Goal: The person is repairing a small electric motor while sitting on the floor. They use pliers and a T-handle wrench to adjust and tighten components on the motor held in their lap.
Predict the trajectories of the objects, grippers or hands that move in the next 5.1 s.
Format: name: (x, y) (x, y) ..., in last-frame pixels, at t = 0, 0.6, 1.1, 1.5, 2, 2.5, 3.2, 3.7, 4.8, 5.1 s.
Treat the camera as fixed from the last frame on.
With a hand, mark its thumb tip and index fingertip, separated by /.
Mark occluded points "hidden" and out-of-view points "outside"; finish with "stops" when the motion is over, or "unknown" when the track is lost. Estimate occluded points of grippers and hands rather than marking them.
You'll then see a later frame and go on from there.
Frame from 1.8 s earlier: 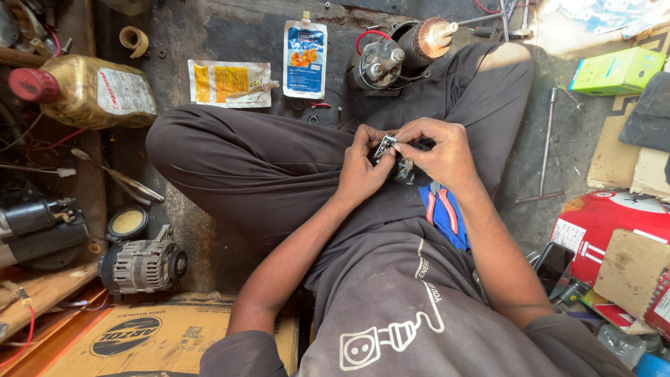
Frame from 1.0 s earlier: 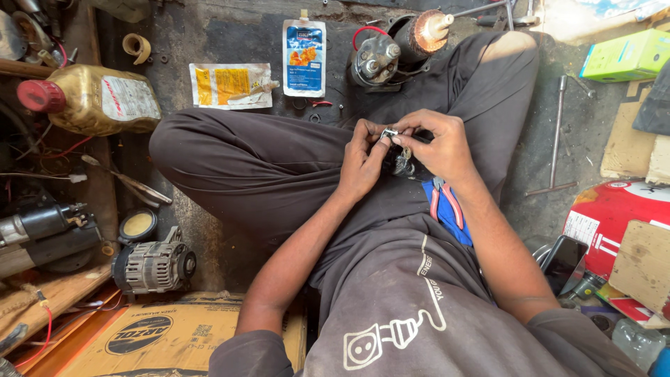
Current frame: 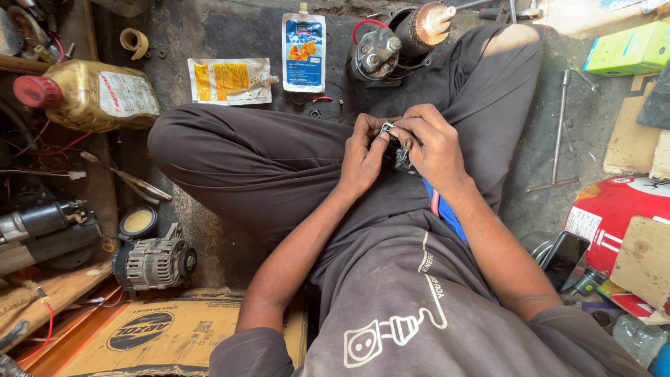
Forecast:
long steel T-handle wrench: (486, 3) (486, 3) (486, 3) (457, 7) outside (497, 127) (487, 130) (485, 126) (479, 136) (480, 153)
left hand: (384, 133)/(383, 128) (382, 129)/(382, 124) (378, 123)/(387, 107) (381, 122)/(386, 114) (381, 120)/(384, 113) (381, 119)/(384, 112) (383, 121)/(386, 112) (383, 120)/(386, 111) (381, 121)/(378, 114) (385, 125)/(380, 117)
right hand: (394, 129)/(399, 123) (394, 126)/(397, 119) (514, 4)/(509, 4) outside/(463, 5) outside (505, 115)/(516, 102) (488, 116)/(504, 112) (490, 113)/(502, 101) (506, 122)/(605, 101) (557, 166)/(566, 139)

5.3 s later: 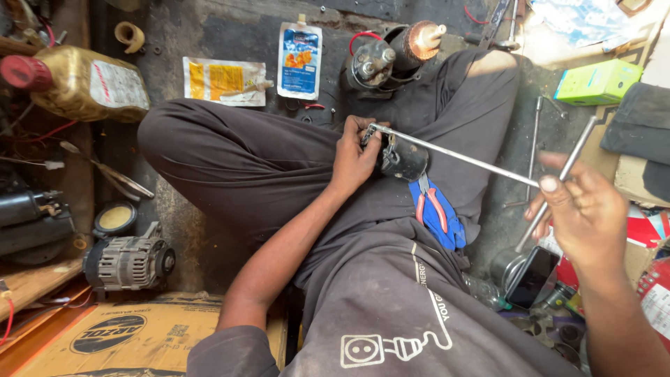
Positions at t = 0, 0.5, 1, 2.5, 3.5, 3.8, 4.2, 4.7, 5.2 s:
long steel T-handle wrench: (469, 160) (439, 151) (456, 128) (452, 115) (442, 111) (449, 111) (450, 110) (461, 119) (479, 120)
right hand: (543, 184)/(540, 166) (512, 175)/(512, 147) (508, 140)/(550, 95) (491, 118)/(521, 85) (450, 108)/(443, 97) (455, 111)/(459, 98) (460, 111)/(457, 93) (467, 120)/(539, 62) (513, 109)/(522, 91)

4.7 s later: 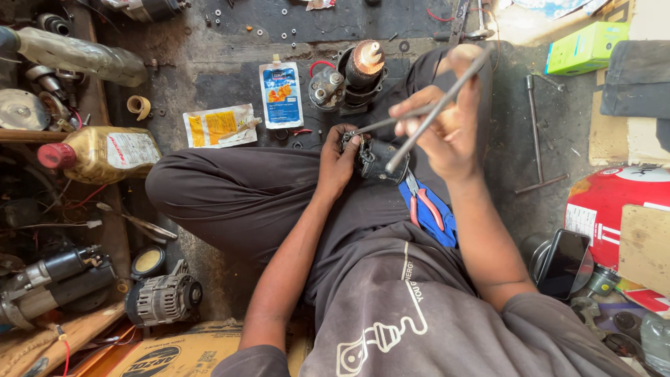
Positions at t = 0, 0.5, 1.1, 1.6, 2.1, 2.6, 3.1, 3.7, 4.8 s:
long steel T-handle wrench: (403, 116) (404, 114) (409, 127) (402, 105) (388, 109) (391, 117) (393, 112) (384, 111) (385, 108)
right hand: (410, 117)/(458, 51) (431, 98)/(432, 81) (465, 102)/(411, 68) (438, 99)/(445, 53) (403, 107)/(412, 82) (450, 102)/(405, 65) (466, 84)/(420, 48) (436, 90)/(408, 55) (405, 117)/(428, 58)

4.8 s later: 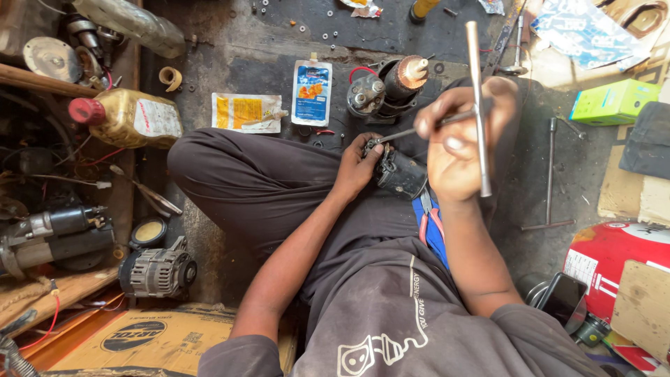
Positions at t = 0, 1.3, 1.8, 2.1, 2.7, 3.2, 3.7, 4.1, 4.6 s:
long steel T-handle wrench: (435, 124) (429, 128) (432, 128) (431, 124) (442, 158) (441, 150) (443, 157) (458, 163) (476, 166)
right hand: (454, 136)/(488, 84) (452, 130)/(458, 117) (476, 126)/(486, 101) (470, 127)/(480, 95) (518, 167)/(516, 150) (509, 147)/(526, 113) (495, 171)/(518, 154) (526, 152)/(506, 166) (539, 186)/(563, 174)

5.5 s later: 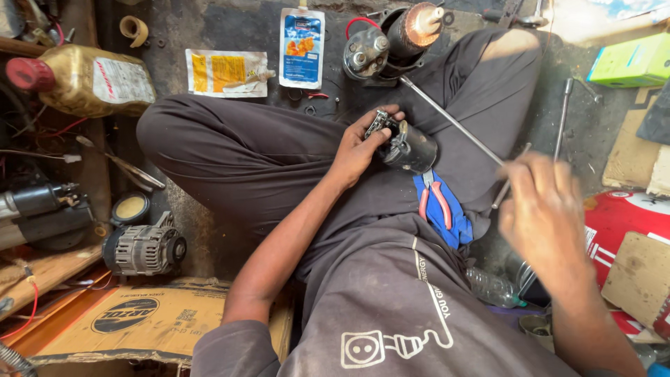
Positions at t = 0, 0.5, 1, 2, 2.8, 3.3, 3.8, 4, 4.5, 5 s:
pink-handled needle-nose pliers: (432, 195) (450, 191) (426, 147) (425, 147) (426, 146) (424, 149) stops
left hand: (387, 132)/(395, 109) (388, 126)/(389, 109) (391, 128)/(392, 120) stops
right hand: (513, 201)/(504, 172) (457, 209)/(467, 201) (452, 166)/(434, 156) (444, 167)/(429, 162) (443, 162)/(428, 151) (444, 171)/(430, 165) stops

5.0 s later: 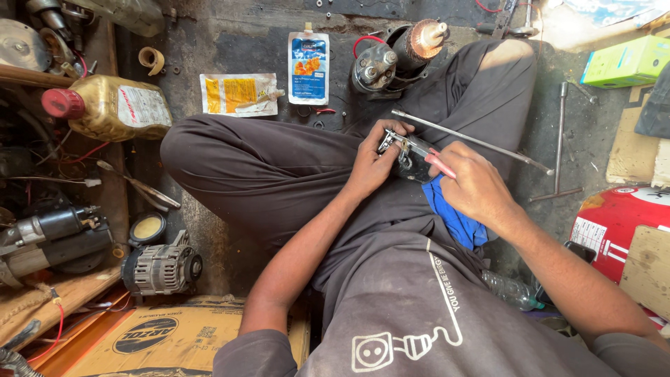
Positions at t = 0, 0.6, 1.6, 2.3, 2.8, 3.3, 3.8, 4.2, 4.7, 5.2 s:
right hand: (448, 177)/(438, 172) (450, 182)/(437, 175) (452, 182)/(438, 177) (437, 180)/(430, 180) (449, 178)/(436, 172) (433, 180)/(431, 186) (441, 177)/(437, 179) (452, 185)/(438, 179) stops

